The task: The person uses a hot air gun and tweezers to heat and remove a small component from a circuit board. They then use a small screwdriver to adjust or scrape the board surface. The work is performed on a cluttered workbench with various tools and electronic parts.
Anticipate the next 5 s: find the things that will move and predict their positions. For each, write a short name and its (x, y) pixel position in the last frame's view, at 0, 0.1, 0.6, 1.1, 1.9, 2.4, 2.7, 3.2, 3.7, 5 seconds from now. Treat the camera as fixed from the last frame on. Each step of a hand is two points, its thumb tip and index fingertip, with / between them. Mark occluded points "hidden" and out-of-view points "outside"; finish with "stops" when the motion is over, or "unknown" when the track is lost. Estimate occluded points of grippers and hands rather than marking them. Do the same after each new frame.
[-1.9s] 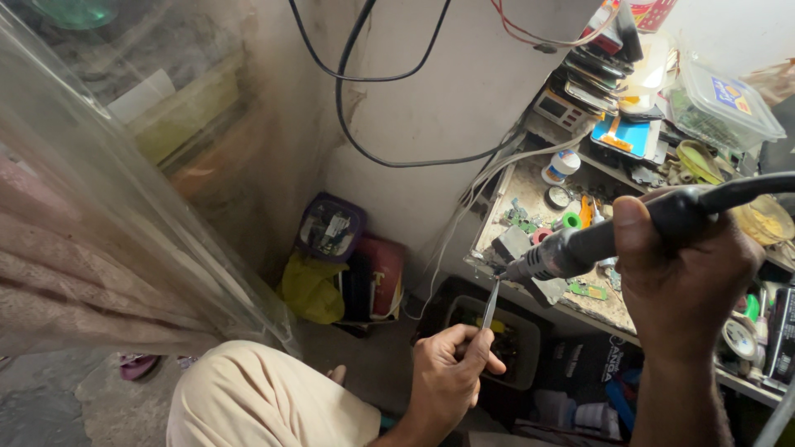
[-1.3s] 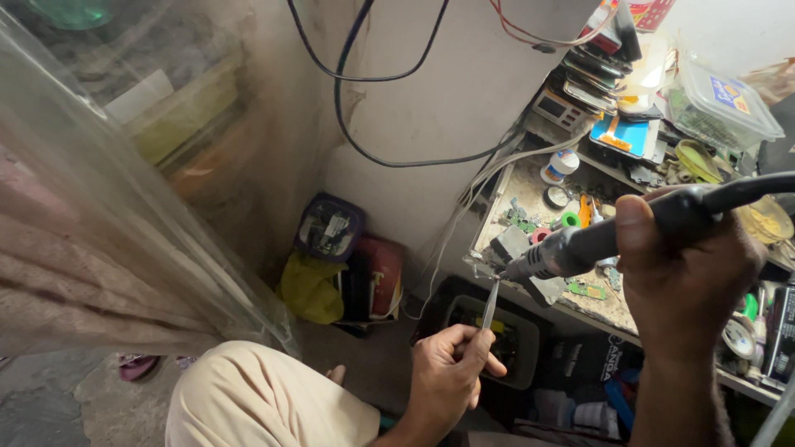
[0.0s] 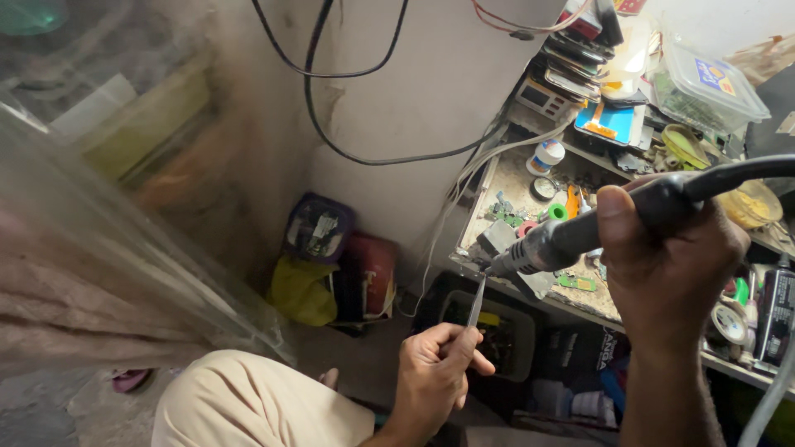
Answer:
black hot air gun: (584, 232) (585, 230) (609, 229) stops
right hand: (607, 191)/(621, 207) (610, 190)/(623, 207) (642, 183)/(649, 207) (643, 187)/(646, 205) (633, 182)/(640, 201) (630, 186)/(637, 202) (630, 185)/(637, 203) stops

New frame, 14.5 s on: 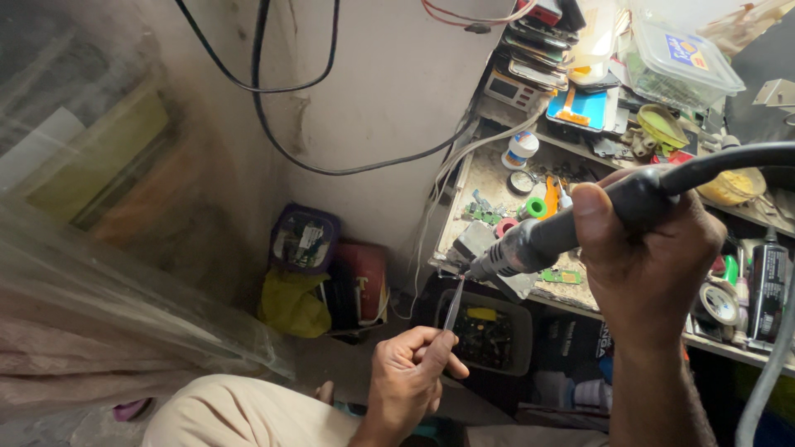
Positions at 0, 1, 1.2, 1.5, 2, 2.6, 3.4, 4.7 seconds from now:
black hot air gun: (564, 230) (564, 229) (565, 231) (562, 233) (566, 234) (732, 206) hidden outside
metal tweezers: (455, 308) (455, 309) (455, 310) (454, 311) (455, 312) (451, 309) (452, 310) (421, 309)
left hand: (448, 334)/(459, 356) (449, 335)/(458, 355) (450, 335)/(458, 360) (449, 335)/(458, 362) (450, 336)/(458, 364) (444, 337)/(457, 349) (442, 337)/(452, 345) (414, 332)/(413, 340)
right hand: (582, 185)/(595, 198) (582, 187)/(594, 200) (583, 187)/(592, 207) (582, 190)/(590, 211) (584, 192)/(595, 206) outside/(790, 227) unknown

